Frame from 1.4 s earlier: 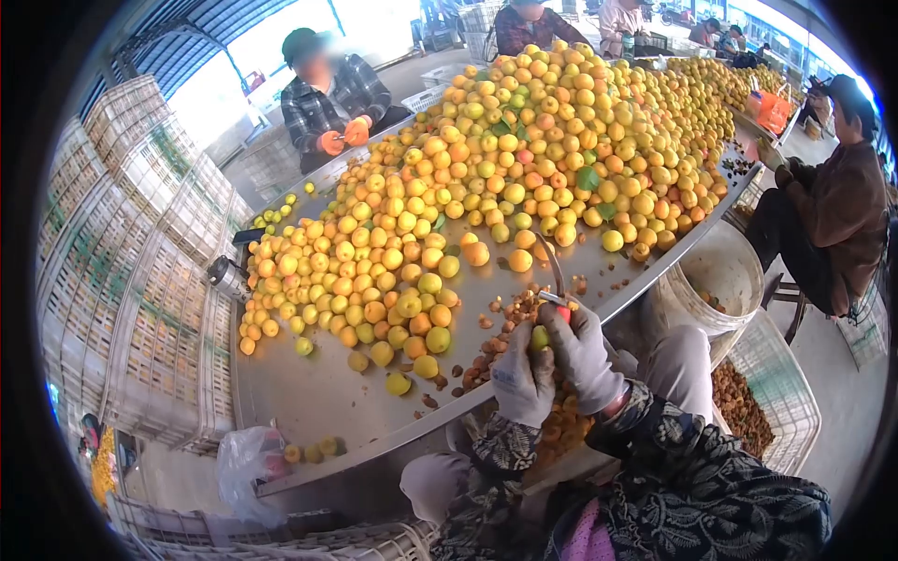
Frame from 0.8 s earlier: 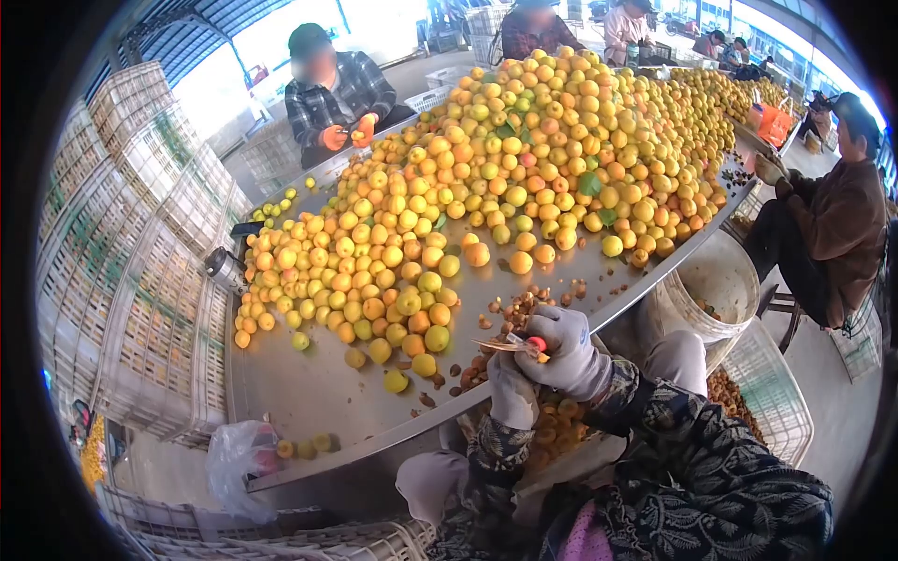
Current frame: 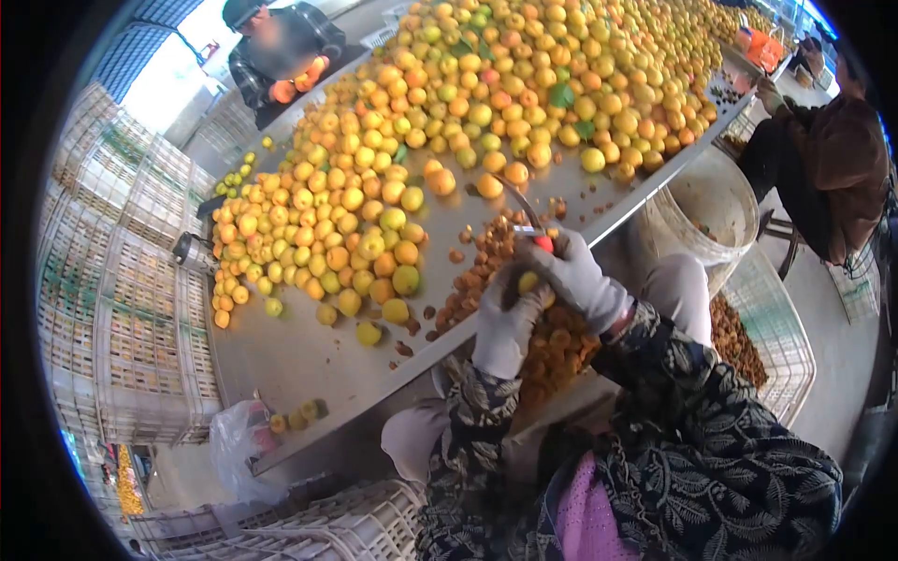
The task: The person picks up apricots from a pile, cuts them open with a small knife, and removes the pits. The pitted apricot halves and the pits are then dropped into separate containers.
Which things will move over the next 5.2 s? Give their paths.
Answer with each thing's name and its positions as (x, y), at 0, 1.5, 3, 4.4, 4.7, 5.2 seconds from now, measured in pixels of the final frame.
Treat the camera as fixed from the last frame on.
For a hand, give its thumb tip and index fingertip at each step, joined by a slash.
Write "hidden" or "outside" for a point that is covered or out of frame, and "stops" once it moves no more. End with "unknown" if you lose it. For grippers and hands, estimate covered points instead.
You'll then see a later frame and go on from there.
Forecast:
small knife with red-orange handle: (535, 226) (514, 179) (535, 210) (488, 248) (479, 250) (491, 260)
yellow-green apricot: (532, 286) (499, 278) hidden hidden hidden hidden
yellow-green apricot: (406, 279) (406, 279) (385, 263) (480, 268) (479, 272) (450, 262)
left hand: (546, 286)/(536, 273) (491, 260)/(489, 267) (420, 285)/(400, 263) (505, 274)/(488, 251) (498, 276)/(476, 256) (474, 279)/(460, 247)
right hand: (521, 247)/(513, 240) (475, 204)/(474, 217) (516, 225)/(511, 235) (506, 272)/(507, 270) (497, 276)/(507, 271) (508, 279)/(512, 266)

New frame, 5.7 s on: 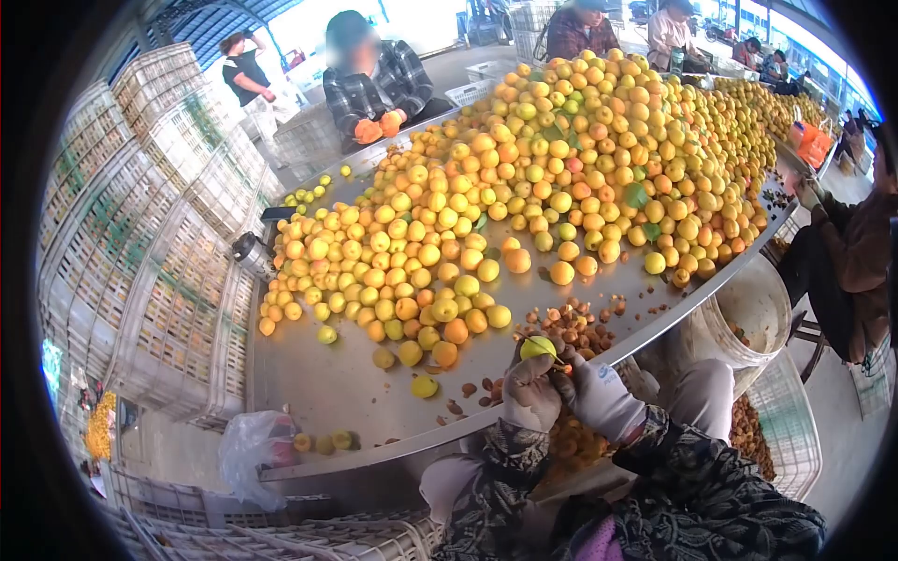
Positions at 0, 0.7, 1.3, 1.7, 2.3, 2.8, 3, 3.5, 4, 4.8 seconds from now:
small knife with red-orange handle: (557, 360) (572, 363) (584, 375) (594, 371) (593, 380) (592, 392) (589, 390) (602, 404) (614, 336) (557, 340)
yellow-green apricot: (537, 351) (542, 357) (556, 365) (567, 356) (567, 356) (561, 374) (563, 365) (562, 408) (588, 371) (553, 373)
left hand: (543, 363)/(545, 341) (542, 366)/(541, 330) (559, 377)/(554, 343) (579, 368)/(575, 346) (584, 366)/(569, 343) (592, 395)/(581, 363) (575, 373)/(566, 345) (581, 422)/(583, 399) (607, 387)/(586, 365) (550, 371)/(554, 359)
right hand: (559, 379)/(563, 353) (570, 382)/(575, 373) (584, 391)/(588, 380) (590, 392)/(584, 386) (583, 394)/(572, 397) (587, 406)/(576, 416) (591, 400)/(573, 415) (606, 420)/(621, 426) (613, 347)/(600, 345) (559, 353)/(567, 351)

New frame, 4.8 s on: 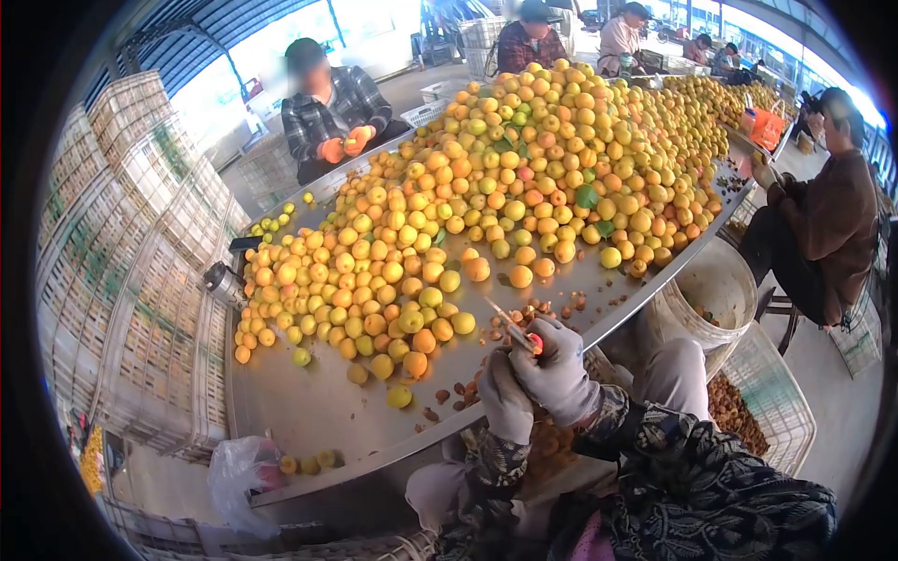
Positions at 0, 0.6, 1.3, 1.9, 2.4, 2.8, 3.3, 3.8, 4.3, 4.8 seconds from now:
small knife with red-orange handle: (516, 331) (483, 355) (548, 302) (491, 362) (514, 331) (534, 366) (540, 374) (550, 372) (566, 378) (563, 382)
yellow-green apricot: (516, 363) (526, 360) (538, 357) (522, 357) (506, 357) (502, 362) (515, 361) (523, 359) (534, 362) (535, 380)
left hand: (513, 361)/(517, 351) (485, 361)/(504, 351) (530, 353)/(528, 338) (503, 370)/(509, 361) (502, 362)/(503, 339) (504, 371)/(498, 343) (530, 368)/(512, 343) (526, 368)/(519, 342) (547, 375)/(538, 351) (548, 393)/(541, 369)
right hand: (519, 343)/(527, 341) (497, 360)/(511, 350) (533, 335)/(532, 329) (503, 366)/(518, 358) (510, 342)/(518, 327) (542, 391)/(546, 379) (544, 391)/(548, 378) (552, 392)/(554, 372) (566, 398)/(564, 382) (580, 401)/(580, 395)

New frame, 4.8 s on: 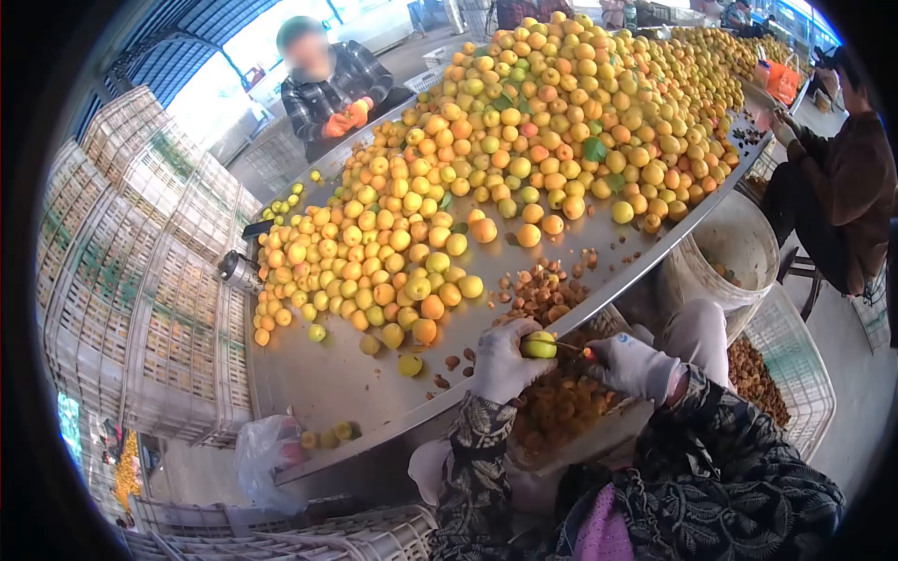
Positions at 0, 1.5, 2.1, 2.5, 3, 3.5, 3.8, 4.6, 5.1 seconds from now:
small knife with red-orange handle: (570, 346) (555, 336) (554, 332) (553, 339) (559, 345) (554, 341) (557, 344) (551, 346) (542, 339)
left hand: (553, 359)/(545, 333) (527, 351)/(535, 318) (534, 347)/(544, 315) (530, 347)/(536, 318) (535, 354)/(544, 322) (535, 348)/(542, 321) (531, 351)/(545, 321) (527, 356)/(541, 328) (517, 350)/(527, 320)
right hand: (587, 367)/(589, 360) (561, 348)/(562, 342) (566, 348)/(574, 345) (572, 358)/(576, 349) (573, 362)/(581, 348) (564, 360)/(569, 348) (567, 363)/(574, 352) (567, 367)/(570, 352) (556, 358)/(561, 345)

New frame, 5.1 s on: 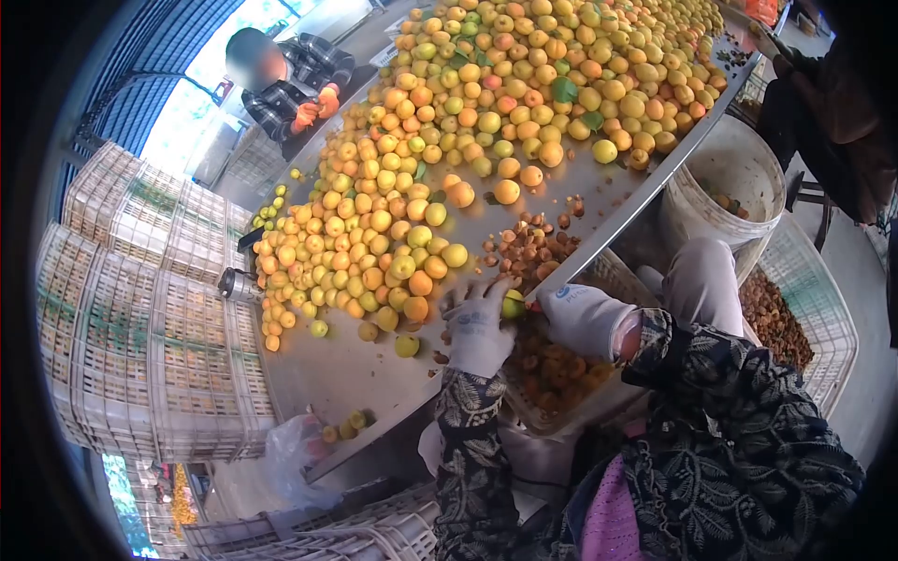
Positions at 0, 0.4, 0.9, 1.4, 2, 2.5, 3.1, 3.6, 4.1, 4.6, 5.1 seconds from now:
small knife with red-orange handle: (528, 304) (557, 312) (540, 299) (528, 295) (564, 285) (525, 238) (507, 235) (468, 279) (464, 311) (486, 223) (479, 248)
yellow-green apricot: (512, 304) (541, 313) (526, 300) (510, 294) (483, 318) (472, 277) hidden hidden hidden (515, 279) (507, 282)
left hand: (504, 319)/(508, 286) (538, 329)/(538, 295) (516, 316)/(524, 283) (518, 306)/(510, 278) (473, 301)/(461, 298) (458, 279)/(465, 262) (506, 274)/(495, 256) (510, 286)/(504, 273) (494, 292)/(503, 272) (515, 288)/(489, 259) (509, 282)/(493, 275)
right hand: (545, 322)/(550, 307) (569, 332)/(579, 317) (552, 320)/(558, 300) (547, 319)/(552, 301) (581, 313)/(583, 300) (532, 276)/(529, 264) (492, 248)/(500, 246) (473, 285)/(492, 271) (476, 304)/(479, 290) (499, 273)/(492, 255) (485, 269)/(497, 269)

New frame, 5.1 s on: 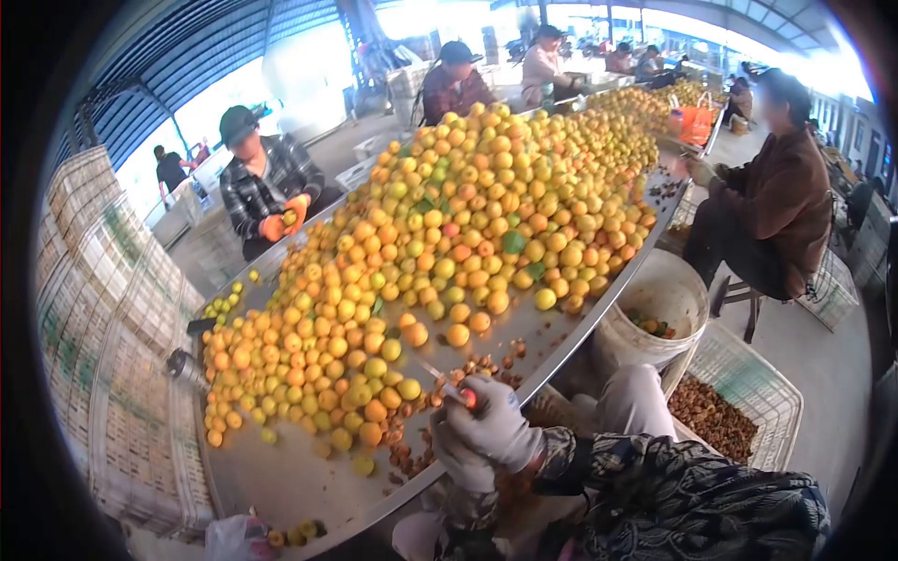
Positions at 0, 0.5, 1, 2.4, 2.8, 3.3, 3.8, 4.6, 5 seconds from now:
small knife with red-orange handle: (448, 384) (423, 413) (472, 381) (510, 432) (501, 437) (501, 433) (493, 434) (490, 428) (481, 437)
yellow-green apricot: (468, 412) (461, 414) (454, 416) (481, 430) (480, 432) (485, 431) (471, 433) (471, 431) (464, 438)
left hand: (468, 413)/(455, 406) (454, 422)/(449, 410) (455, 425)/(435, 400) (493, 438)/(468, 418) (486, 439)/(467, 421) (486, 444)/(481, 415) (471, 443)/(466, 417) (475, 442)/(471, 414) (462, 444)/(463, 421)
right hand: (453, 402)/(462, 401) (436, 421)/(452, 413) (474, 407)/(464, 398) (529, 448)/(532, 439) (519, 458)/(524, 441) (515, 449)/(520, 434) (514, 450)/(517, 436) (515, 446)/(511, 431) (501, 454)/(493, 438)

